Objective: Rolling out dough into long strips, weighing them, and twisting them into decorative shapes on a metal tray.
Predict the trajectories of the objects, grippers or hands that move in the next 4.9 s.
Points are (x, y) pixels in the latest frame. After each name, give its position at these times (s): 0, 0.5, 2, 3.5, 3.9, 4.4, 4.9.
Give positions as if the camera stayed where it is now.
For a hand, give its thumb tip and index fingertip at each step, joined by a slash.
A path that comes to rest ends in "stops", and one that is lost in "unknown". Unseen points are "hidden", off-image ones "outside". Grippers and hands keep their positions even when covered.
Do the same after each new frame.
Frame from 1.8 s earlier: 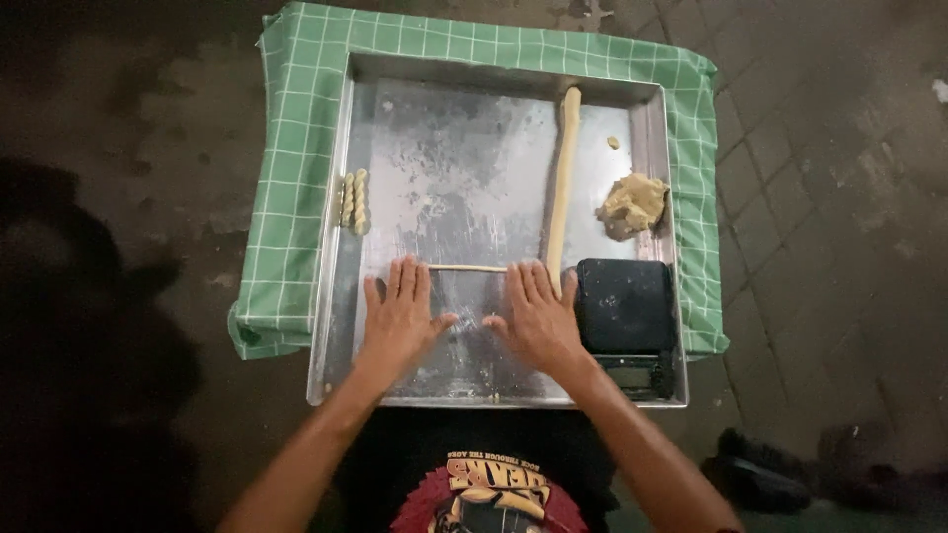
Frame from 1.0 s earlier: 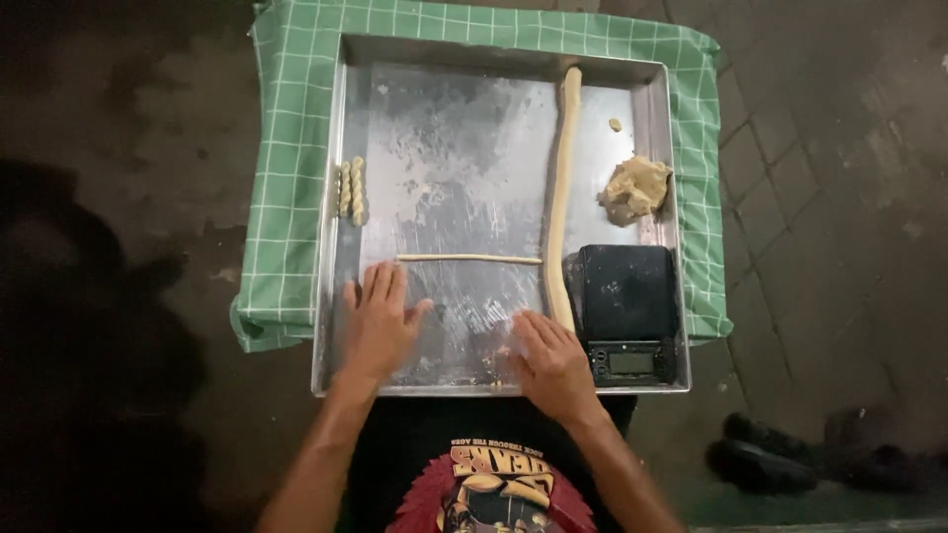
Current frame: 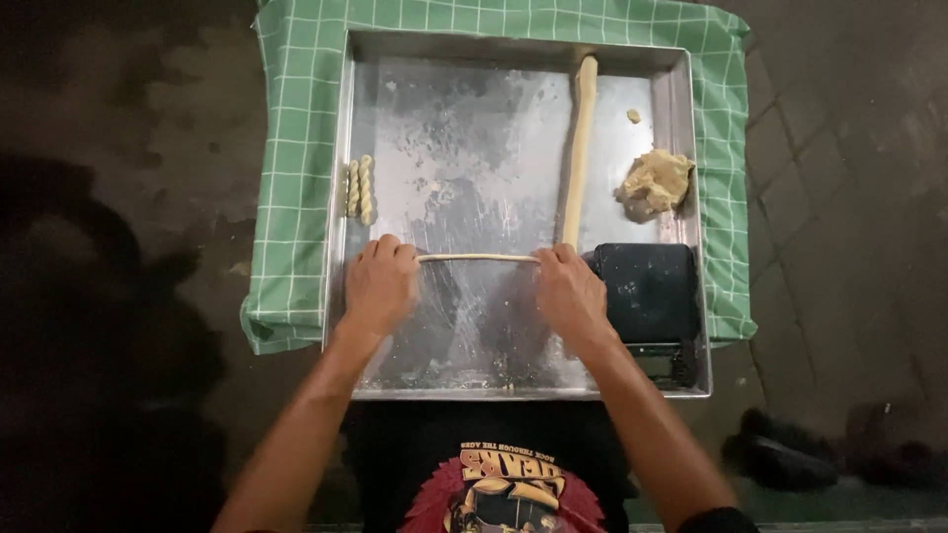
thin dough strand: (476, 256) (485, 261) (487, 261) (489, 273) (491, 275) (491, 269) (492, 266)
left hand: (411, 265)/(408, 260) (477, 306)/(475, 311) (474, 263)/(469, 265) (479, 259)/(481, 257) (477, 282)/(478, 275) (483, 288)/(485, 281) (496, 284)/(494, 270)
right hand: (536, 271)/(536, 257) (510, 301)/(509, 289) (497, 262)/(491, 258) (512, 267)/(507, 261) (505, 305)/(505, 292) (504, 299)/(505, 283) (502, 291)/(502, 272)

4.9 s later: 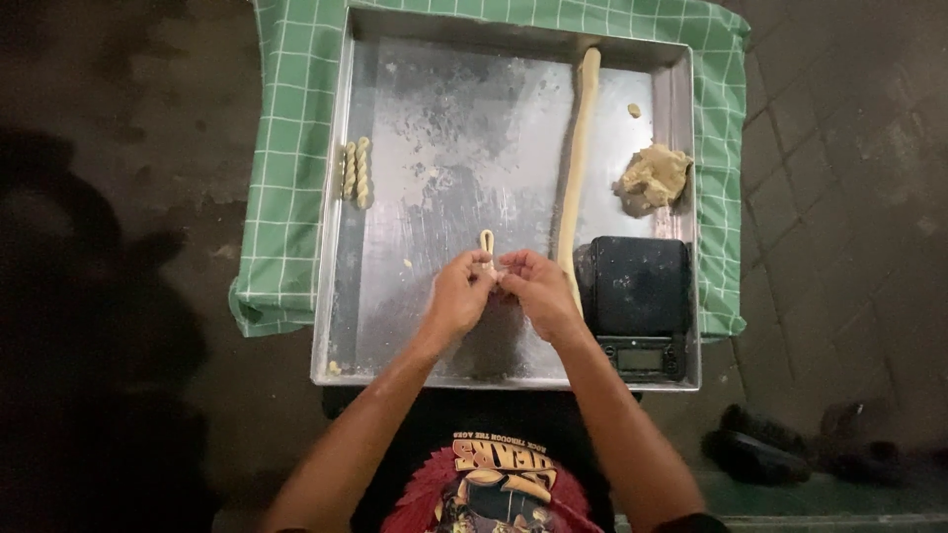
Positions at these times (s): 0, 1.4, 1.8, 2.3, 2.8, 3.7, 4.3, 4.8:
left hand: (492, 273)/(490, 258) (472, 275)/(473, 261) (473, 283)/(473, 282) (481, 290)/(481, 278) (501, 285)/(496, 275) (475, 283)/(476, 265) (482, 301)/(484, 291) (495, 294)/(493, 292)
right hand: (497, 279)/(498, 261) (496, 282)/(501, 260) (509, 283)/(513, 264) (509, 279)/(513, 270) (502, 280)/(506, 266) (482, 296)/(481, 254) (497, 290)/(505, 270) (503, 294)/(498, 274)

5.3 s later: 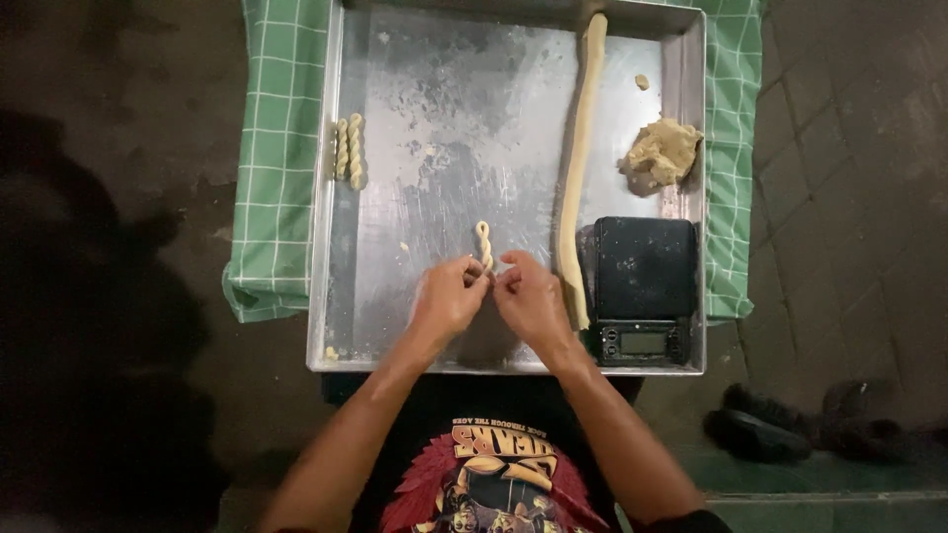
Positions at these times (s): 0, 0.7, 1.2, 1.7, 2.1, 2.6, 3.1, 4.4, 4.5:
left hand: (489, 278)/(486, 276) (495, 279)/(494, 285) (480, 292)/(481, 291) (485, 302)/(477, 301) (479, 295)/(474, 296) (481, 299)/(476, 286) (484, 296)/(477, 290) (464, 293)/(458, 306) (477, 294)/(461, 307)
right hand: (499, 289)/(501, 263) (508, 282)/(502, 265) (474, 228)/(494, 223) (480, 224)/(490, 222) (497, 229)/(490, 222) (501, 227)/(491, 222) (501, 226)/(492, 224) (488, 227)/(489, 225) (492, 223)/(493, 222)

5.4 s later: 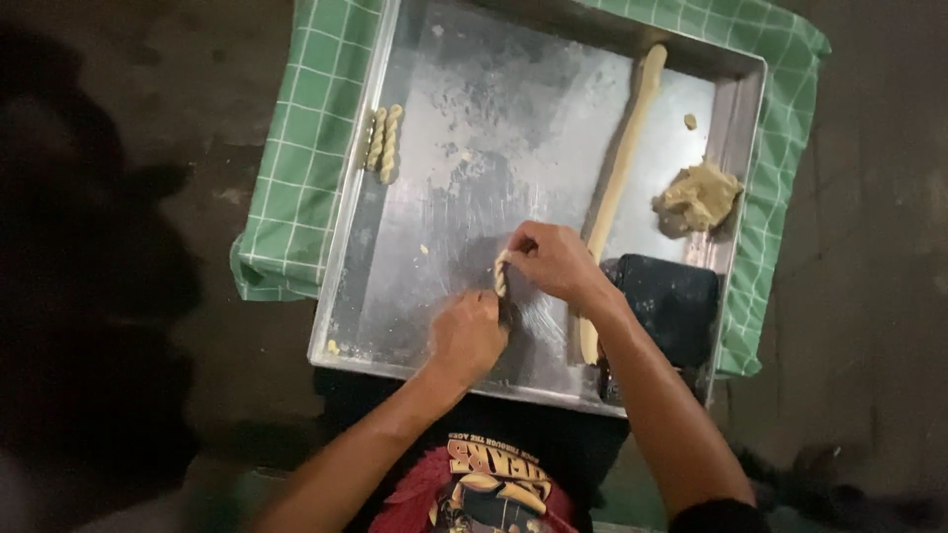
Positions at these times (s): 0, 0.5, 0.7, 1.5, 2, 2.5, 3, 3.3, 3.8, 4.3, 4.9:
thin dough strand: (501, 277) (477, 242) (435, 181) (399, 129) (400, 135) (405, 138) (405, 146) (402, 142) (407, 152) stops
left hand: (492, 317)/(487, 309) (472, 286)/(463, 291) (424, 221)/(418, 232) (398, 175)/(391, 181) (399, 178)/(390, 186) (399, 179)/(396, 181) (399, 189)/(393, 190) (398, 188)/(392, 188) (399, 185)/(393, 196) (435, 190)/(429, 201) (590, 339)/(606, 327)
right hand: (508, 260)/(509, 253) (495, 224)/(491, 211) (458, 162)/(452, 152) (412, 108)/(402, 108) (415, 110)/(410, 96) (431, 139)/(431, 121) (412, 126)/(412, 120) (419, 125)/(422, 115) (581, 293)/(582, 275) (574, 360)/(603, 345) (597, 353)/(619, 334)

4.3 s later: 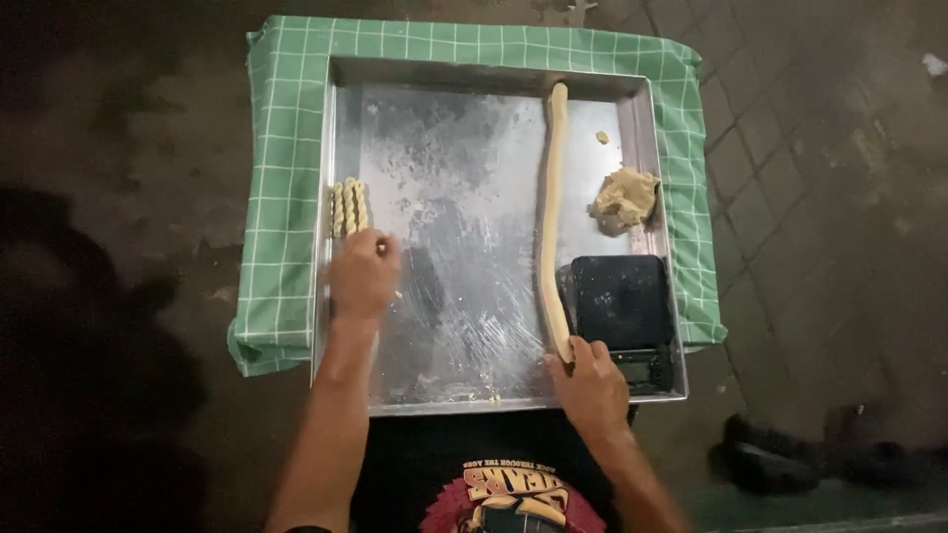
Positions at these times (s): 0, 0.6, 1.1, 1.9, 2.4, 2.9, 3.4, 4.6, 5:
small dough piece: hidden hidden (576, 333) (575, 337) (636, 324) (618, 308) (618, 308) (617, 305) (518, 310)
left hand: (390, 237)/(387, 248) (557, 337)/(566, 321) (562, 333)/(561, 323) (561, 333)/(561, 325) (563, 344)/(570, 331) (548, 363)/(550, 342) (564, 337)/(571, 330) (561, 354)/(564, 331) (524, 313)/(521, 298)
right hand: (550, 360)/(573, 341) (560, 344)/(574, 323) (569, 340)/(575, 323) (571, 340)/(570, 329) (636, 326)/(640, 314) (648, 328)/(650, 316) (590, 338)/(600, 323) (610, 315)/(627, 304) (519, 320)/(523, 303)

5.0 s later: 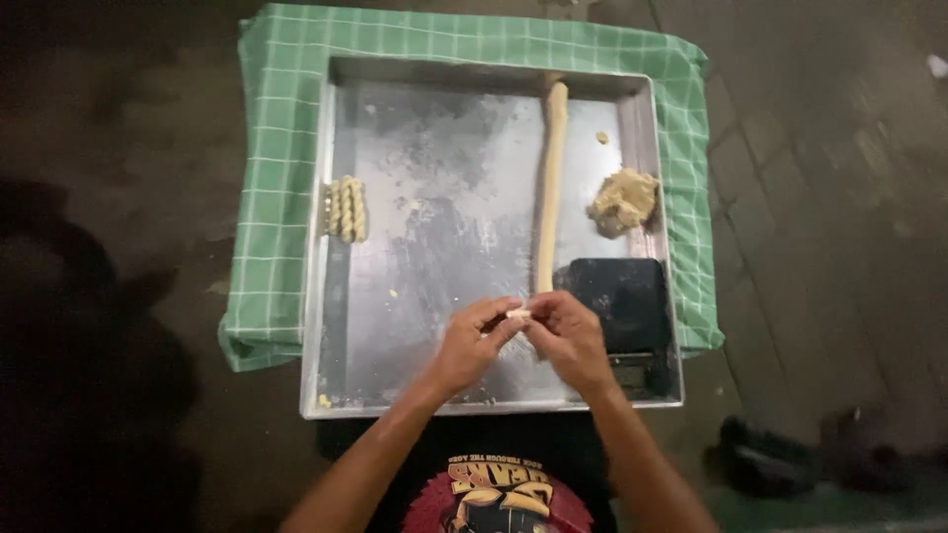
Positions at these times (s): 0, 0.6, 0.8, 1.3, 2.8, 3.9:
small dough piece: (518, 314) (485, 317) (486, 320) (481, 315) (479, 310) (481, 321)
left hand: (525, 318)/(522, 303) (498, 325)/(495, 314) (493, 321)/(492, 310) (488, 313)/(484, 313) stops
right hand: (519, 325)/(524, 307) (495, 320)/(489, 320) (490, 329)/(490, 313) (487, 316)/(493, 314) (488, 312)/(488, 309) (481, 325)/(487, 315)

